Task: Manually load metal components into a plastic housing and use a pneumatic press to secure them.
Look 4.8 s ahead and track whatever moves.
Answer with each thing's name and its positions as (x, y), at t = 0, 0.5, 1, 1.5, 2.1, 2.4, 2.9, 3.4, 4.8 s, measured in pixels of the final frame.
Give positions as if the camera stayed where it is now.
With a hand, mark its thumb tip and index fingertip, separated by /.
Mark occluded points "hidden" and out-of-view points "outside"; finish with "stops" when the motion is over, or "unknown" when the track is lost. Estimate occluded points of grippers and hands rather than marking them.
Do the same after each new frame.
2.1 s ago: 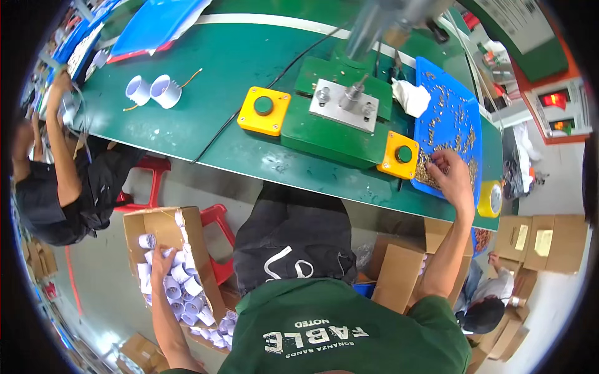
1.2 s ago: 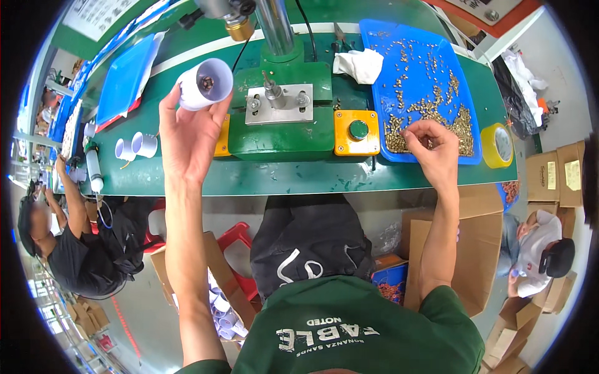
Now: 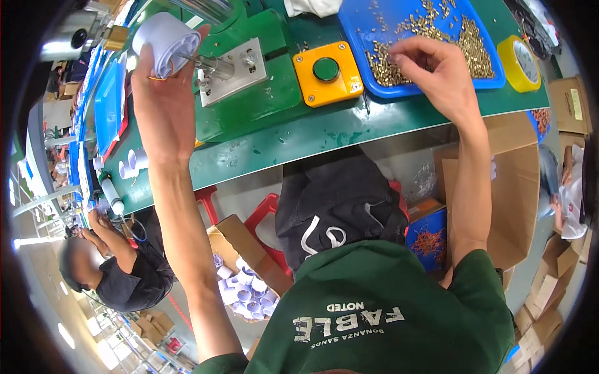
white plastic housing with yellow wire: (166, 44) (115, 43) (134, 38) (181, 37) stops
left hand: (140, 49)/(172, 25) (92, 54)/(116, 24) (146, 47)/(127, 29) (182, 125)/(168, 116) (193, 134)/(172, 127) (191, 140)/(168, 132) (205, 144)/(185, 131) (222, 138)/(203, 123) (175, 169)/(151, 152)
right hand: (399, 60)/(394, 53) outside (370, 28)/(350, 0) (358, 71)/(344, 53) (354, 76)/(348, 66) (322, 64)/(318, 58) (255, 41)/(257, 25) (287, 42)/(299, 32) (347, 135)/(346, 125)

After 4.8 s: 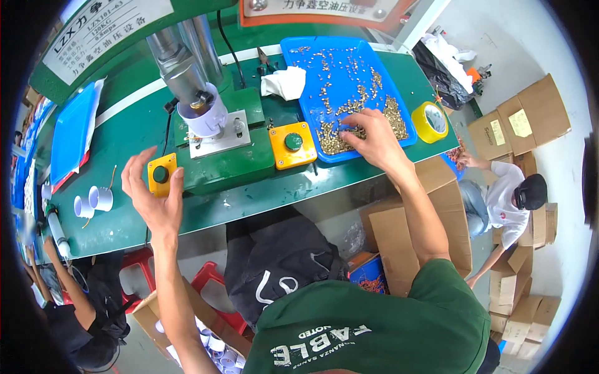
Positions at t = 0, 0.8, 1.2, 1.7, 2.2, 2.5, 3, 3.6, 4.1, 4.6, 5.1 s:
white plastic housing with yellow wire: (203, 112) (299, 118) (183, 106) hidden hidden hidden hidden hidden hidden hidden hidden
white plastic housing with red wire: hidden hidden hidden hidden hidden (163, 187) (359, 67) (434, 92) (442, 91) (439, 96) (448, 100)
left hand: (175, 169)/(150, 153) (306, 141)/(285, 103) (194, 113)/(172, 103) (159, 153)/(150, 148) (171, 180)/(152, 168) (171, 184)/(157, 179) (338, 44)/(347, 49) (428, 47)/(424, 54) (432, 56)/(428, 54) (440, 56)/(427, 55) (449, 59)/(438, 61)
right hand: (347, 135)/(346, 125) (385, 200)/(389, 200) (429, 212)/(432, 209) (456, 221)/(457, 222) (451, 224)/(452, 224) (444, 219)/(447, 220) (443, 216)/(444, 213) (442, 213)/(443, 209) (442, 211)/(443, 207) (439, 212)/(441, 207) (443, 217)/(444, 212)

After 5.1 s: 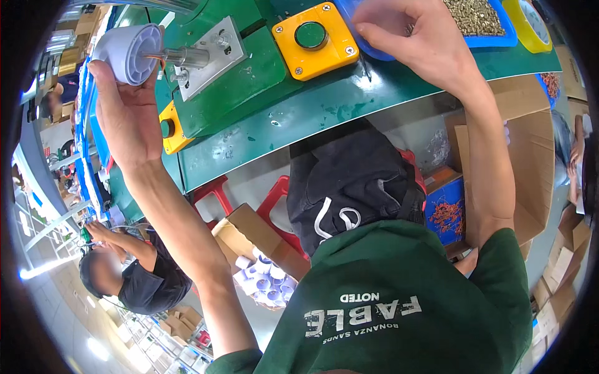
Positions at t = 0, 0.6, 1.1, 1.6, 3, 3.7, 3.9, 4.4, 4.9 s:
white plastic housing with red wire: (128, 54) (149, 55) (149, 55) (149, 55) (149, 55) (149, 55) (149, 55) (149, 55) (132, 62)
left hand: (88, 71)/(119, 40) (184, 89)/(146, 79) (187, 131)/(170, 130) (192, 130)/(168, 131) (199, 128)/(177, 123) (190, 130)/(178, 130) (187, 130)/(179, 135) (169, 121)/(145, 121) (184, 58)/(124, 54)
right hand: (372, 28)/(369, 21) (367, 48)/(326, 29) (354, 49)/(329, 35) (327, 8)/outside (154, 23)/(161, 11) (338, 49)/(325, 29) (332, 55)/(325, 39) (401, 9)/outside (402, 12)/(403, 6)

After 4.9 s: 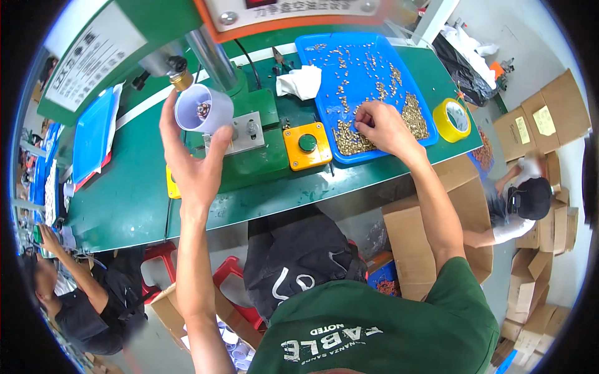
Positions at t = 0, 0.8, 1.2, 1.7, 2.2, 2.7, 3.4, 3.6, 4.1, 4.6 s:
white plastic housing with red wire: (203, 109) (113, 210) stops
white plastic housing with yellow wire: hidden hidden (200, 280) (195, 287) (127, 227) (155, 114) (185, 97) (188, 99) (190, 100) (204, 106)
left hand: (223, 125)/(178, 94) (109, 230)/(99, 234) (198, 297)/(189, 296) (194, 286)/(180, 285) (112, 245)/(117, 219) (125, 122)/(162, 100) (160, 92)/(183, 81) (161, 94)/(182, 81) (159, 93)/(179, 77) (185, 111)/(169, 77)
right hand: (360, 126)/(361, 121) (375, 108)/(373, 102) (380, 103)/(378, 98) (379, 110)/(376, 105) (359, 123)/(360, 119) (356, 124)/(356, 121) (355, 123)/(353, 116) (353, 123)/(353, 117) (356, 125)/(355, 116) (347, 128)/(344, 121)

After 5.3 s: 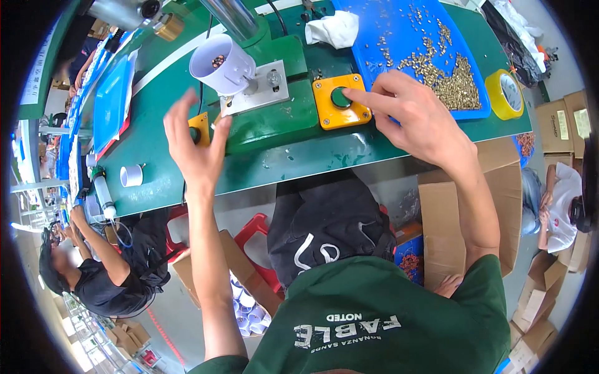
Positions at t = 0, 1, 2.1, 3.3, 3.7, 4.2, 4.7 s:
white plastic housing with yellow wire: (223, 65) (223, 65) (223, 65) (223, 65) (223, 65) (244, 39) (130, 142)
left hand: (222, 119)/(192, 94) (210, 150)/(189, 141) (225, 149)/(198, 140) (229, 140)/(212, 141) (253, 115)/(188, 91) (290, 58)/(229, 25) (143, 130)/(122, 139)
right hand: (384, 111)/(351, 91) (372, 110)/(366, 95) (246, 52)/(238, 25) (370, 99)/(363, 87) (417, 65)/(418, 54) (410, 69)/(412, 62) (410, 73)/(411, 67)

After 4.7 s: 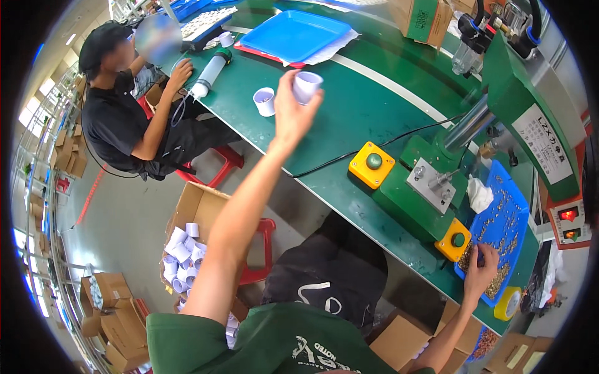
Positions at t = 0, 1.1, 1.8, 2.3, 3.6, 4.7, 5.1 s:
white plastic housing with yellow wire: (306, 87) (296, 103) (296, 103) (296, 103) (296, 103) hidden hidden
white plastic housing with orange wire: hidden (192, 231) (195, 223) (185, 170) (312, 83) (419, 113) (424, 116)
white plastic housing: hidden hidden hidden (203, 170) (325, 135) hidden hidden
left hand: (324, 95)/(300, 75) (194, 237)/(174, 227) (198, 230)/(183, 220) (205, 171)/(189, 162) (317, 76)/(317, 78) (420, 105)/(421, 101) (428, 111)/(427, 105)

